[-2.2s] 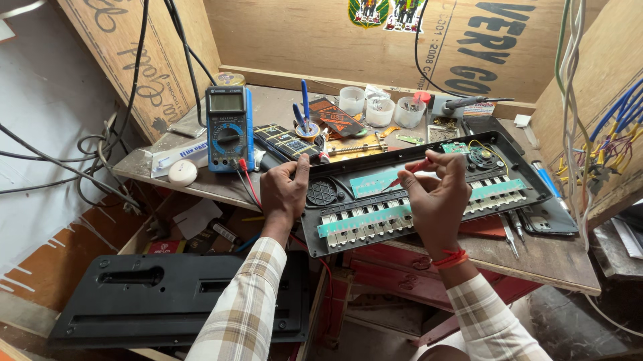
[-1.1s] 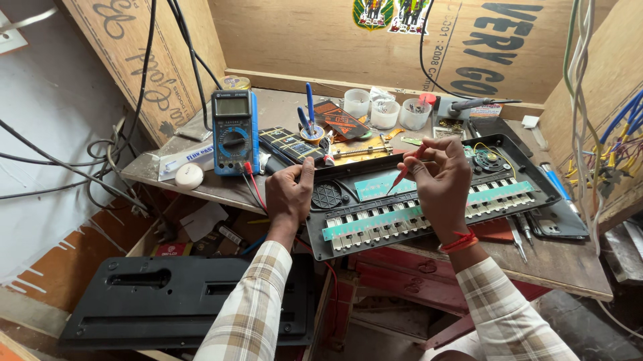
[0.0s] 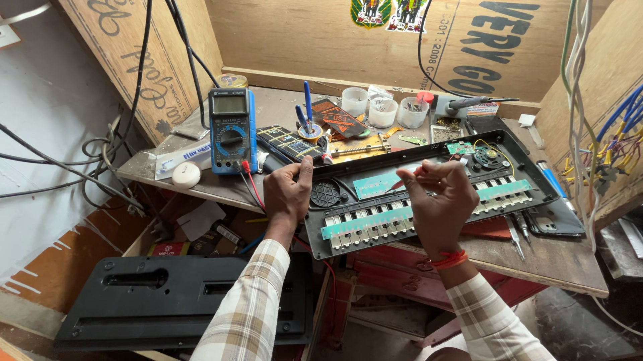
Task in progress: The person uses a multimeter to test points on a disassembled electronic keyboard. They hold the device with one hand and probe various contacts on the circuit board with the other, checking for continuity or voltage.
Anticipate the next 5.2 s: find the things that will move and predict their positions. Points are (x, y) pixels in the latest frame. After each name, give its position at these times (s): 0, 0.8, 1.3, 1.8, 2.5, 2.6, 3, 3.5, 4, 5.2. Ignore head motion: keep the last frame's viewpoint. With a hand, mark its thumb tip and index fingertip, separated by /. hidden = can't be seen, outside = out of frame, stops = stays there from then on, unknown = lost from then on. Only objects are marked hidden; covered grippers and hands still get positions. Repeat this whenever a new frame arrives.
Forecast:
red screwdriver: (406, 178) (398, 165) (397, 176) (413, 174) (388, 164) (382, 176) (396, 183) (415, 177) (393, 162) (406, 166)
right hand: (402, 170)/(425, 169) (404, 150)/(408, 140) (393, 163)/(406, 150) (425, 151)/(441, 155) (391, 148)/(390, 143) (376, 167)/(376, 157) (397, 178)/(407, 170) (421, 165)/(446, 160) (399, 152)/(402, 132) (407, 155)/(427, 141)

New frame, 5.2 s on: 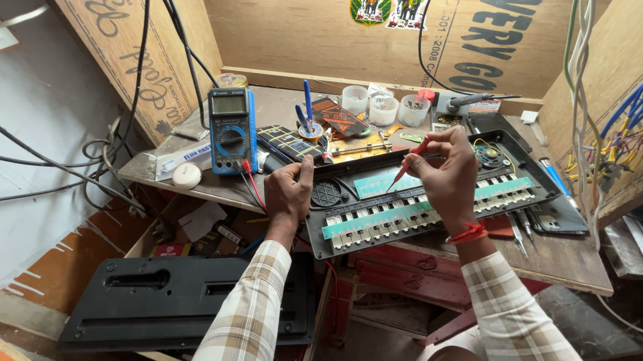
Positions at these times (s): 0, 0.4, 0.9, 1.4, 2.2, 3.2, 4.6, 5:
red screwdriver: (407, 164) (383, 165) (411, 179) (405, 165) (412, 174) (384, 175) (382, 166) (377, 174)
right hand: (408, 153)/(428, 139) (389, 166)/(378, 146) (413, 167)/(437, 160) (409, 145)/(426, 135) (411, 160)/(439, 154) (383, 175)/(382, 163) (378, 153)/(379, 139) (376, 180)/(378, 168)

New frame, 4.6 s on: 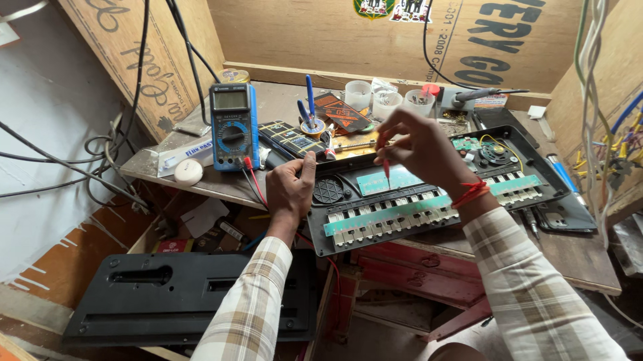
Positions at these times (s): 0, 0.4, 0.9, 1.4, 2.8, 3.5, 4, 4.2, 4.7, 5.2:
red screwdriver: (385, 162) (380, 171) (415, 166) (402, 157) (411, 160) (385, 174) (417, 166) (414, 162) (390, 154) (401, 159)
right hand: (381, 149)/(382, 135) (379, 177)/(381, 165) (419, 149)/(444, 139) (403, 139)/(412, 124) (413, 143)/(431, 132) (380, 170)/(380, 154) (421, 151)/(445, 146) (418, 148)/(437, 136) (387, 145)/(386, 122) (368, 184)/(358, 172)

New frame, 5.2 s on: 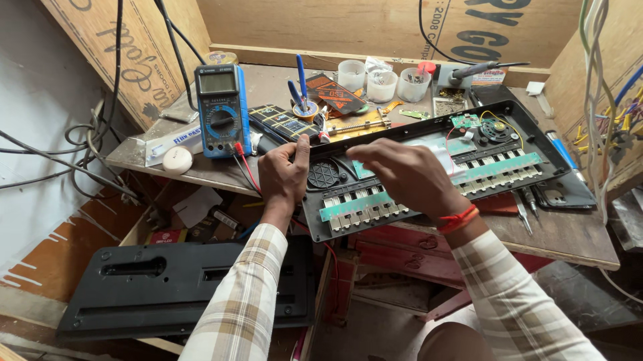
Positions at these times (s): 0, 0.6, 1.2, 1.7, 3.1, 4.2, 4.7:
red screwdriver: (397, 141) (412, 147) (384, 140) (395, 152) (396, 151) (380, 151) (388, 146)
right hand: (364, 167)/(353, 155) (411, 135)/(441, 124) (383, 136)/(378, 112) (392, 148)/(406, 127) (393, 148)/(408, 127) (375, 146)/(370, 128) (382, 132)/(386, 117)

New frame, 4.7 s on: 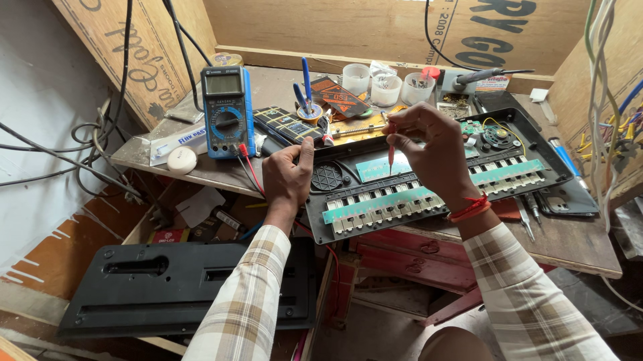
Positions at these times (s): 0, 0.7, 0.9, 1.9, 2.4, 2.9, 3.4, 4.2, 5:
red screwdriver: (391, 149) (402, 136) (408, 118) (386, 167) (319, 335) (337, 311) (356, 287) (436, 155) (467, 126)
small green circuit board: (388, 166) (388, 166) (388, 166) (388, 166) (388, 166) (388, 166) (388, 166) (406, 162) (430, 144)
right hand: (386, 136)/(390, 121) (401, 129)/(405, 106) (405, 132)/(401, 117) (396, 173)/(397, 168) (317, 343)/(312, 335) (285, 353)/(296, 351) (337, 284)/(335, 273) (429, 167)/(420, 145) (455, 136)/(451, 129)

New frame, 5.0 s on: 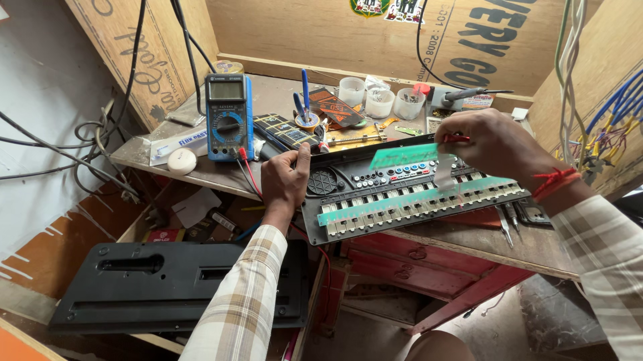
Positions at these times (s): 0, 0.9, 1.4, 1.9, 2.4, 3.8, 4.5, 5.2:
red screwdriver: (454, 139) (459, 217) (461, 141) (556, 156) (558, 159) (550, 157) stops
small green circuit board: (420, 154) (432, 197) (402, 174) stops
opened black electronic keyboard: (422, 183) (421, 184) (417, 188) (413, 189) (412, 189) (407, 187) stops
left hand: (306, 141)/(305, 166) (305, 142)/(302, 168) (301, 143)/(299, 164) (301, 142)/(298, 166) (299, 143)/(299, 158) (295, 143)/(292, 164) (294, 141)/(293, 156) (296, 141)/(295, 156)
right hand: (443, 148)/(439, 142) (452, 210)/(446, 197) (417, 180)/(415, 150) (562, 147)/(573, 117) (567, 145)/(596, 137) (545, 149)/(582, 143) (550, 148)/(581, 144) (553, 150)/(584, 140)

